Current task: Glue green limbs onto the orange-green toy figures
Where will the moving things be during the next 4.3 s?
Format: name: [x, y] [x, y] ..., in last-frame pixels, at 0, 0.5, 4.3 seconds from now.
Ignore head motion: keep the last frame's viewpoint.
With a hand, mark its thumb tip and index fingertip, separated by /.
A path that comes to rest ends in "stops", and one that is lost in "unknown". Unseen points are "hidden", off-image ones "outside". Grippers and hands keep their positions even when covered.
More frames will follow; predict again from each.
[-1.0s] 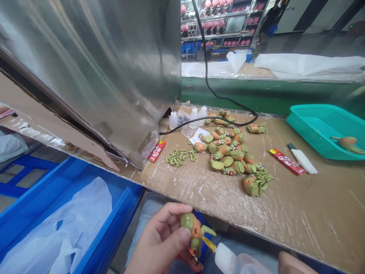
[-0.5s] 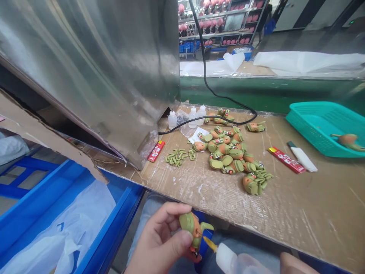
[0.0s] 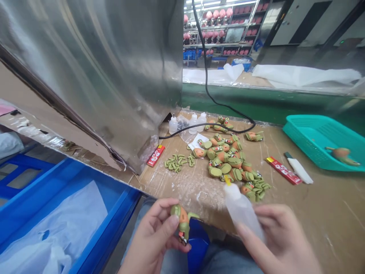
orange-green toy figure with limbs: [181, 222] [151, 201] [236, 236]
translucent glue bottle with yellow nozzle: hidden [225, 193] [228, 187]
left hand: [182, 215]/[180, 203] [159, 196]/[159, 190] [221, 220]/[216, 209]

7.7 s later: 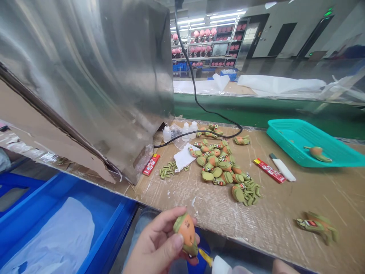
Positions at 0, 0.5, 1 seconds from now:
orange-green toy figure without limbs: [187, 233] [188, 237] [186, 225]
left hand: [183, 234]/[184, 210] [184, 238]/[186, 212] [184, 221]/[181, 204]

